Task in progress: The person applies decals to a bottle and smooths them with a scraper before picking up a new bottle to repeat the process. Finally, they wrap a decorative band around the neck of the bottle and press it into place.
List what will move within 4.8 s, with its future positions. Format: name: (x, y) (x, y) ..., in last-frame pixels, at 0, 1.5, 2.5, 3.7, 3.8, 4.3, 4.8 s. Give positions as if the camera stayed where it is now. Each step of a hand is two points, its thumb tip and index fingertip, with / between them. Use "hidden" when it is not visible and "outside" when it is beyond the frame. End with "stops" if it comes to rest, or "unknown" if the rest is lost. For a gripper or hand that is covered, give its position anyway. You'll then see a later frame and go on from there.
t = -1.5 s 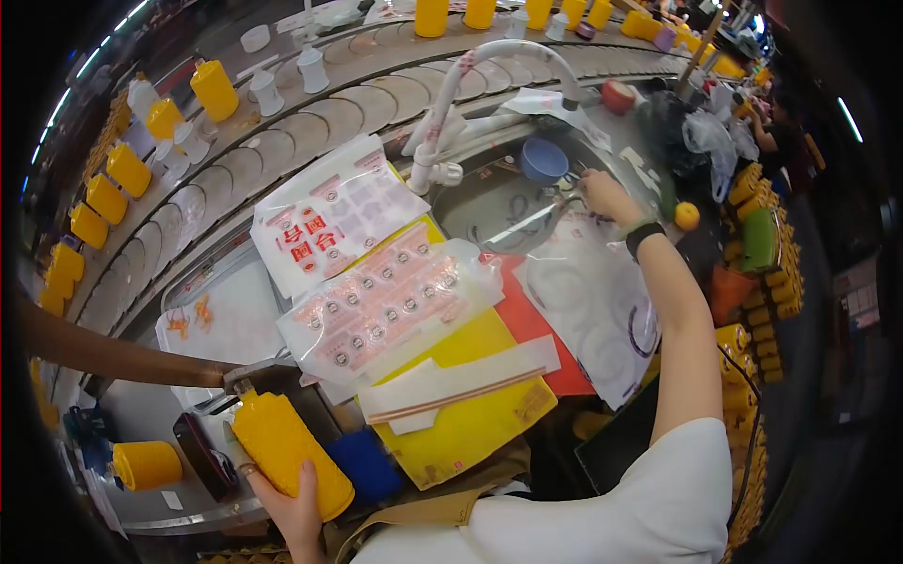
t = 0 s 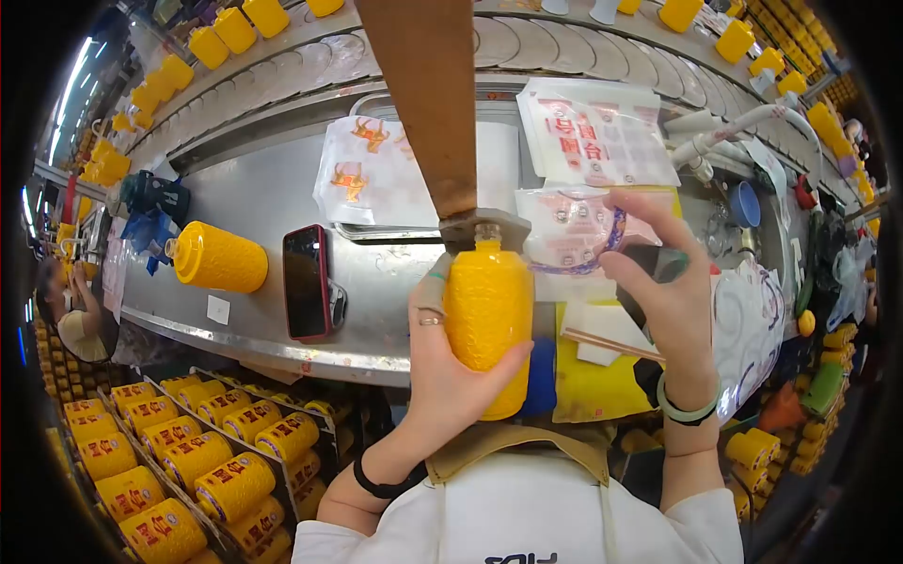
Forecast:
yellow embossed bottle: (488, 327) (478, 301) (488, 305) (485, 304) (484, 305) (489, 311) (493, 309)
purple patterned decorative band: (601, 257) (518, 244) (515, 252) (502, 252) (497, 256) (500, 258) (493, 255)
dark green scraper: (649, 262) (575, 217) (570, 221) (587, 271) (570, 288) stops
left hand: (511, 342)/(452, 266) (509, 315)/(426, 226) (510, 314)/(463, 244) (512, 312)/(465, 249) (519, 318)/(472, 252) (512, 316)/(472, 255) (530, 337)/(473, 247)
right hand: (608, 261)/(614, 200) (529, 240)/(519, 188) (527, 244)/(518, 191) (542, 253)/(531, 236) (522, 273)/(513, 249) (528, 272)/(521, 256) (522, 272)/(517, 257)

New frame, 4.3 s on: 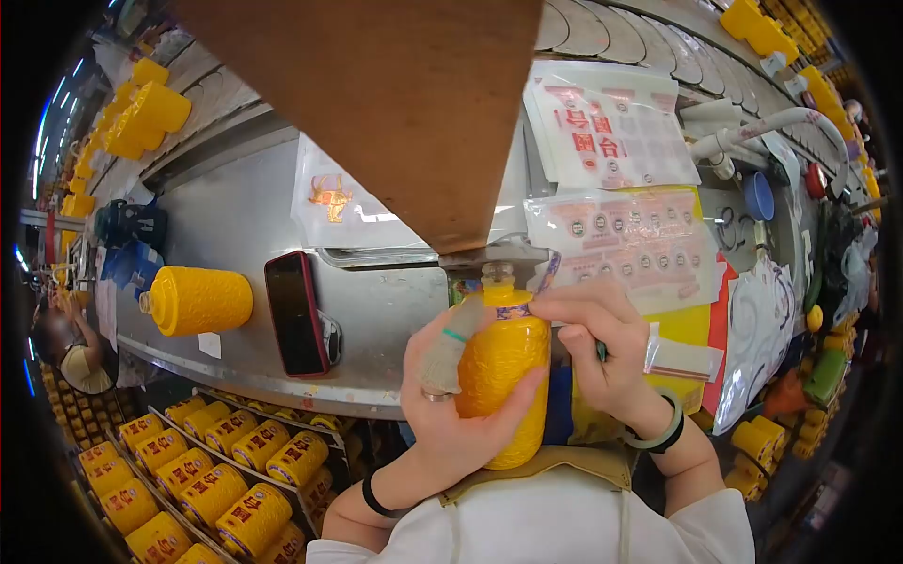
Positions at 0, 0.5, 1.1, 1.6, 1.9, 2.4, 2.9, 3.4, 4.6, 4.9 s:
dark green scraper: (601, 348) (599, 356) (597, 356) (620, 347) (589, 360) (622, 349) (605, 356) (588, 364) (608, 362) (597, 368)
left hand: (531, 373)/(483, 313) (551, 399)/(487, 316) (543, 391)/(483, 317) (503, 390)/(448, 304) (537, 380)/(485, 315) (505, 387)/(456, 306) (529, 384)/(488, 321) (543, 394)/(475, 317) (508, 386)/(458, 302) (498, 388)/(446, 307)
right hand: (550, 328)/(542, 307) (544, 334)/(538, 312) (542, 334)/(536, 310) (563, 329)/(558, 304) (532, 344)/(525, 315) (567, 328)/(563, 303) (546, 337)/(542, 315) (527, 350)/(518, 304) (556, 347)/(551, 304) (552, 355)/(546, 306)

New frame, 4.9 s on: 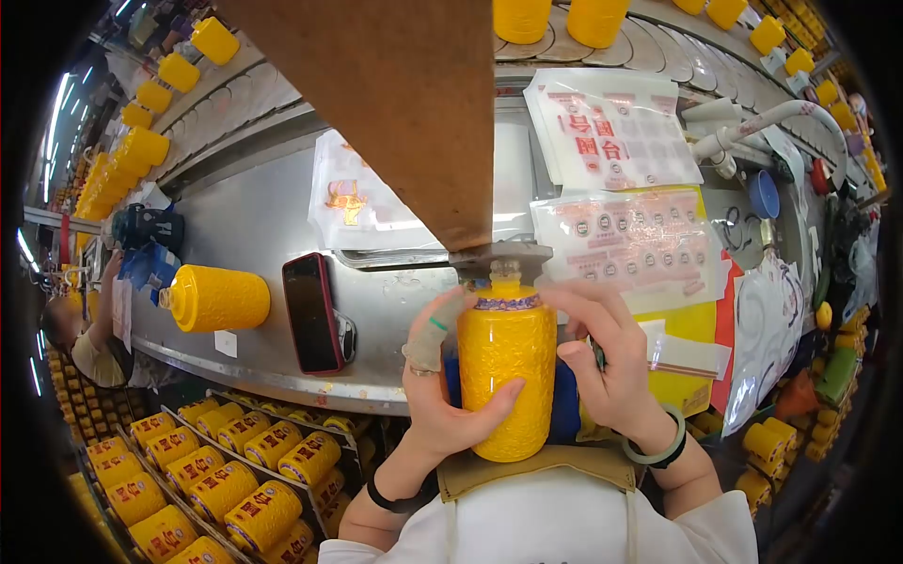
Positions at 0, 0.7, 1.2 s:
left hand: (505, 378)/(454, 299) (521, 386)/(460, 297) (519, 386)/(460, 303)

